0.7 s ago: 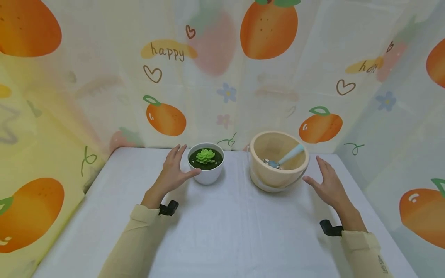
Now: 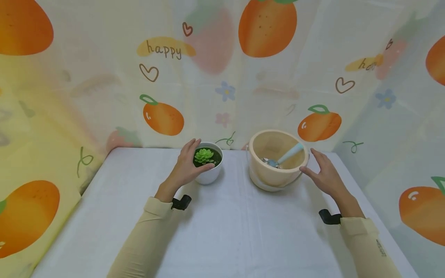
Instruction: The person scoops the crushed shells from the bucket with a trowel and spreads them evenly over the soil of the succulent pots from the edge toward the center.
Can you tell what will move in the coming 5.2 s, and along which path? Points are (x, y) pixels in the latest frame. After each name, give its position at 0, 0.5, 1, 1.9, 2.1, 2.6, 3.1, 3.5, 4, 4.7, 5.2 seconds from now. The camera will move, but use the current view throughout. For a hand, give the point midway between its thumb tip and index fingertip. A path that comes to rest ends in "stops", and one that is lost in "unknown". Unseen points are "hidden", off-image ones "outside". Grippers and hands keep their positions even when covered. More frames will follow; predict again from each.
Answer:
light blue trowel: (284, 157) (284, 157) (284, 157) (284, 157) (284, 157) (284, 157) (285, 157) (285, 157) (282, 155) (276, 152) (275, 151)
left hand: (204, 152) (216, 151) (228, 151) (239, 152) (241, 153) (247, 152) (250, 153) stops
right hand: (301, 158) (300, 154) (299, 150) (296, 147) (296, 148) (293, 146) (292, 147) (294, 148) (290, 146) (276, 142) (272, 143)

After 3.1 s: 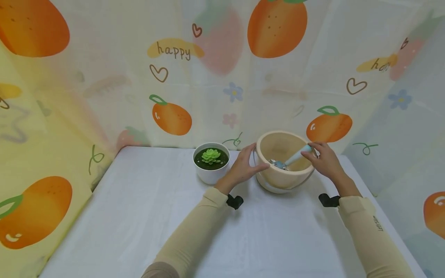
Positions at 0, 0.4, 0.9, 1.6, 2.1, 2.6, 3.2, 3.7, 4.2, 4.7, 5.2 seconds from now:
light blue trowel: (293, 158) (293, 159) (289, 157) (284, 153) (283, 152) (287, 149) (289, 151) (294, 153) (293, 154) (288, 154) (289, 154)
right hand: (301, 148) (302, 149) (298, 147) (284, 143) (280, 144) (282, 141) (282, 145) (289, 146) (290, 145) (285, 144) (287, 143)

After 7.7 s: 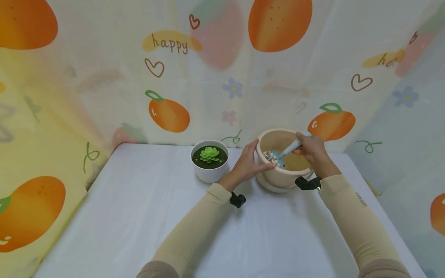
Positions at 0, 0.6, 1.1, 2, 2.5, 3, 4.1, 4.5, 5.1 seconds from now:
light blue trowel: (286, 151) (288, 148) (289, 147) (300, 144) (303, 144) (304, 147) (306, 147) (305, 145) (298, 143)
right hand: (292, 135) (298, 132) (300, 131) (315, 127) (319, 130) (321, 130) (325, 132) (325, 130) (319, 128)

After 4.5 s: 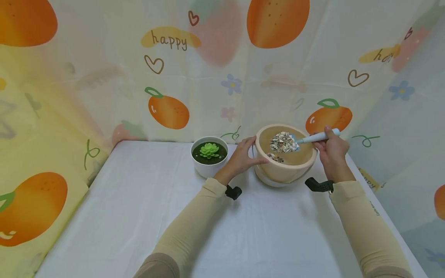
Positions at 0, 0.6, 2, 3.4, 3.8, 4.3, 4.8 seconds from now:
light blue trowel: (303, 141) (296, 138) (275, 135) (251, 135) (244, 135) (236, 136) (229, 137)
left hand: (258, 148) (253, 148) (234, 142) (207, 143) (199, 145) (194, 149) (195, 151)
right hand: (323, 126) (316, 123) (294, 120) (267, 119) (260, 120) (252, 120) (245, 122)

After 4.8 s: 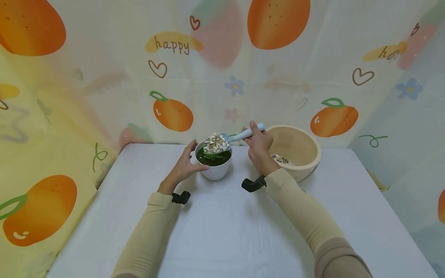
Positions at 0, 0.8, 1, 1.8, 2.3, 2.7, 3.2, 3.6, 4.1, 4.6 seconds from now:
light blue trowel: (232, 138) (228, 141) (228, 141) (228, 142) (227, 142) (226, 141) (224, 143) stops
right hand: (248, 123) (242, 125) (242, 125) (240, 126) (238, 125) (236, 126) (234, 126) stops

